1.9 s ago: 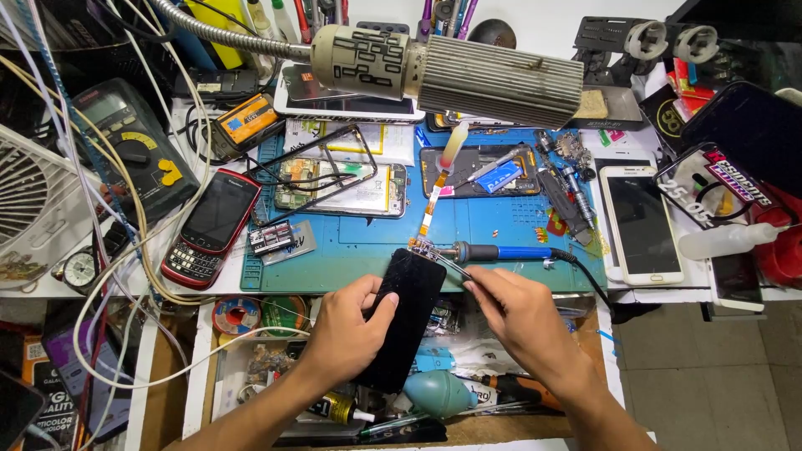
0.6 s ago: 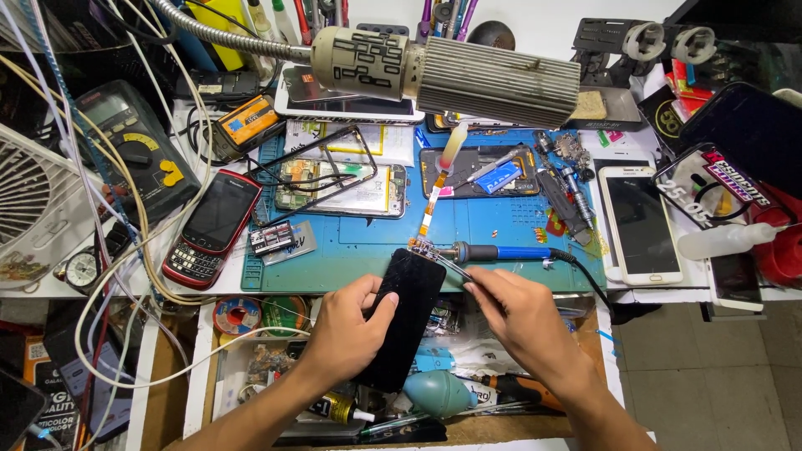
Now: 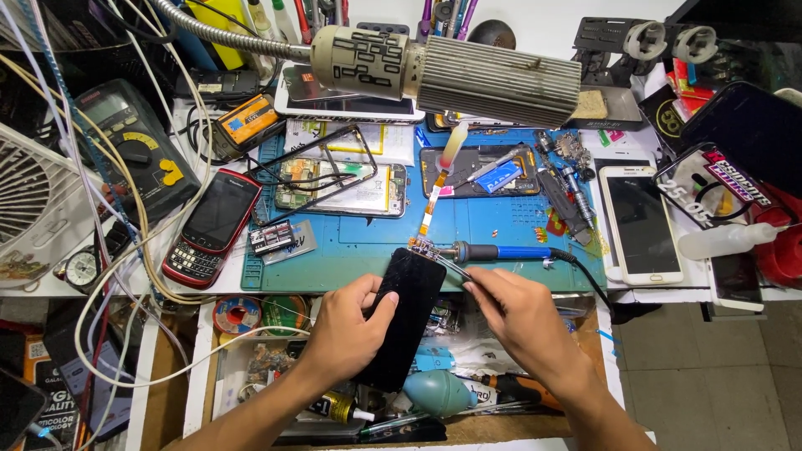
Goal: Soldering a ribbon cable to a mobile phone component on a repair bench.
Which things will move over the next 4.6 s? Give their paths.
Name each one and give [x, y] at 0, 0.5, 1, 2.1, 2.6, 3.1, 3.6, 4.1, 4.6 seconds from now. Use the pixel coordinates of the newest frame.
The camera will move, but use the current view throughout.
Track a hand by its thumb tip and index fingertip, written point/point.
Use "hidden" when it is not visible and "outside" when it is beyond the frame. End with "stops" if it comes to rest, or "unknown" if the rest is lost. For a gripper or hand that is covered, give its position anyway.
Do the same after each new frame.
curved metal tweezers: [469, 278] [469, 279] [468, 278] [468, 279] [469, 279] [469, 279] [481, 272] [504, 276] [507, 290]
right hand: [468, 292]/[461, 274] [467, 293]/[461, 274] [467, 292]/[461, 273] [467, 292]/[462, 275] [467, 294]/[462, 272] [467, 293]/[462, 273] [479, 289]/[468, 266] [512, 274]/[475, 274] [516, 294]/[478, 300]

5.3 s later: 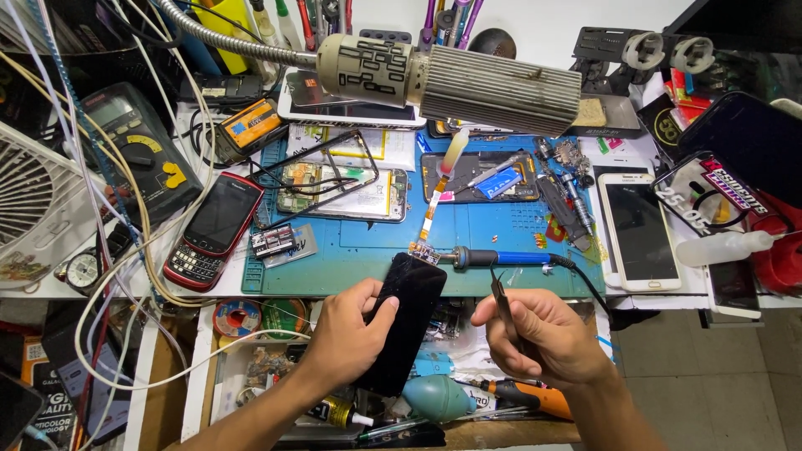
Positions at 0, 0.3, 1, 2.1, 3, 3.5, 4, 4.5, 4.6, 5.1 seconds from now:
curved metal tweezers: [504, 311] [498, 298] [474, 271] [464, 271] stops
right hand: [512, 307]/[476, 319] [505, 295]/[469, 304] [481, 292]/[475, 268] [470, 291]/[469, 268] [470, 292]/[469, 272] [470, 291]/[469, 276] [481, 287]/[473, 277] [480, 291]/[466, 282] [478, 291]/[465, 279] [471, 292]/[463, 280]

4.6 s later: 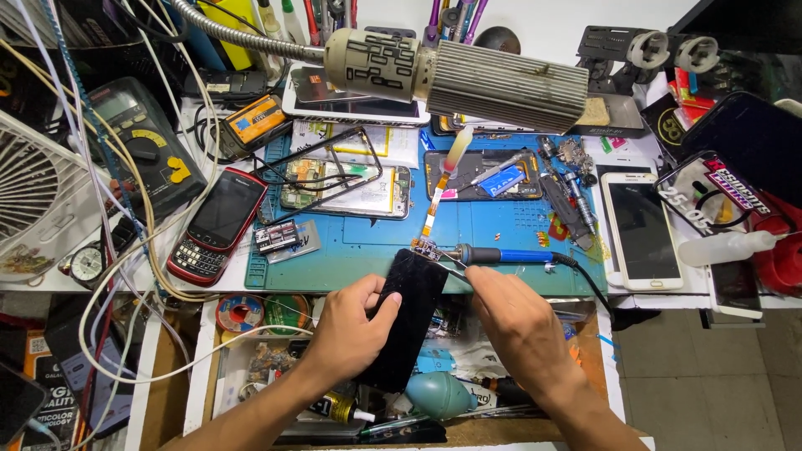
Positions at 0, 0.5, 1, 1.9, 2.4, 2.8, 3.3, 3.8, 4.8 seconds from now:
black phone display panel with ribbon cable: [403, 319] [404, 319] [402, 315] [330, 271] [314, 281] stops
curved metal tweezers: [464, 272] [461, 269] [467, 273] [492, 286] [482, 285] [479, 286] [504, 271] stops
left hand: [398, 294]/[398, 313] [398, 294]/[397, 314] [395, 291]/[397, 308] [327, 266]/[311, 239] [0, 358]/[0, 382] outside/[31, 346] outside/[55, 390] outside/[36, 368] outside/[33, 371]
right hand: [480, 288]/[467, 276] [474, 288]/[466, 277] [477, 292]/[469, 273] [490, 300]/[487, 286] [479, 296]/[481, 278] [471, 294]/[473, 283] [492, 283]/[490, 283] stops

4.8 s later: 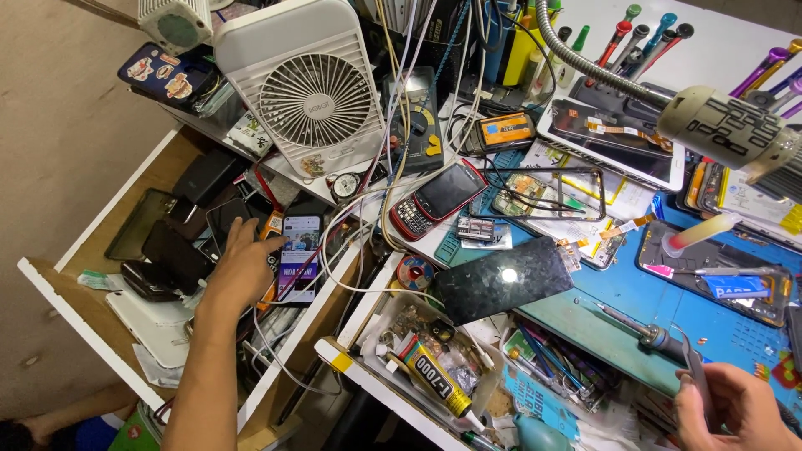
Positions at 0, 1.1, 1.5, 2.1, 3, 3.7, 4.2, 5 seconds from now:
black phone display panel with ribbon cable: [501, 281] [501, 281] [501, 281] [531, 272] stops
curved metal tweezers: [699, 380] [702, 392] [724, 370] [709, 356] [685, 338] [691, 344] [701, 344] [692, 342]
left hand: [246, 275]/[283, 239] [281, 232]/[303, 215] [501, 316]/[521, 277] [572, 297]/[577, 243] [559, 273]/[569, 234] [560, 274]/[567, 235] [561, 273]/[565, 238] [561, 275]/[568, 241]
right hand: [673, 388]/[671, 383] [691, 398]/[701, 380] [719, 389]/[726, 373] [724, 376]/[724, 361] [705, 360]/[693, 345] [712, 360]/[696, 350] [717, 361]/[713, 349] [707, 358]/[709, 343]

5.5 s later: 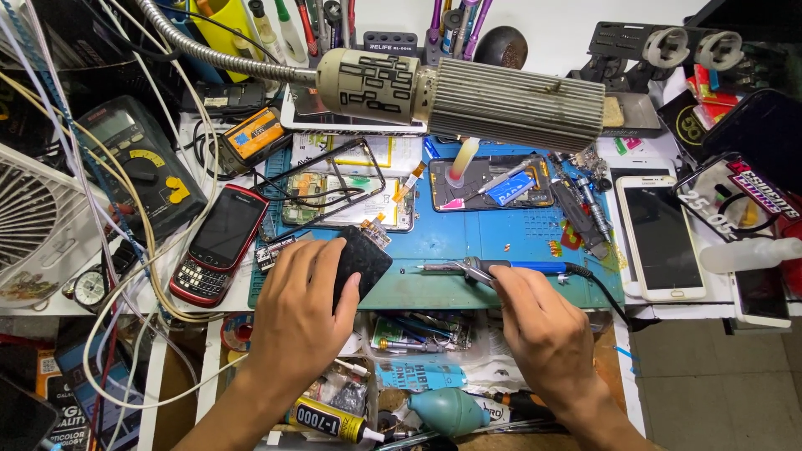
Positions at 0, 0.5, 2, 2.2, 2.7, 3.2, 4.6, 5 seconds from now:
curved metal tweezers: [484, 278] [485, 279] [479, 286] [477, 286] [459, 288] stops
right hand: [499, 285]/[495, 267] [499, 286]/[494, 268] [491, 301]/[492, 283] [487, 302]/[487, 281] [485, 300]/[470, 283] [484, 302]/[466, 285] [489, 301]/[467, 287] [501, 303]/[469, 288]

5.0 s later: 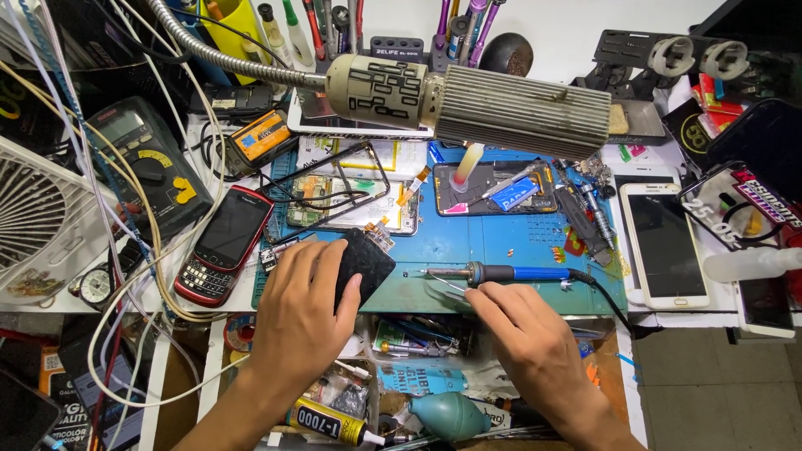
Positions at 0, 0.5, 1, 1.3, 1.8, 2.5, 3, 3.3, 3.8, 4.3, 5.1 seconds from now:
black phone display panel with ribbon cable: [338, 282] [336, 283] [328, 298] [328, 298] [328, 298] [335, 289] [335, 292] [321, 307] [323, 324] [336, 331] [345, 345]
curved metal tweezers: [461, 292] [468, 298] [473, 320] [478, 318] [478, 302] [481, 295] [482, 295] [497, 292] stops
left hand: [357, 279]/[344, 245] [362, 281]/[352, 252] [258, 338]/[256, 314] [297, 337]/[296, 319] [295, 273]/[293, 267] [359, 319]/[334, 266] [356, 316]/[346, 274] [309, 291]/[333, 261] [298, 276]/[373, 294] [317, 302]/[378, 299] [324, 327]/[383, 325]
right hand: [505, 308]/[473, 292] [486, 323]/[480, 301] [483, 331]/[475, 325] [476, 330]/[470, 307] [480, 319]/[480, 294] [482, 314]/[481, 287] [485, 314]/[485, 287] [500, 310]/[501, 285] stops

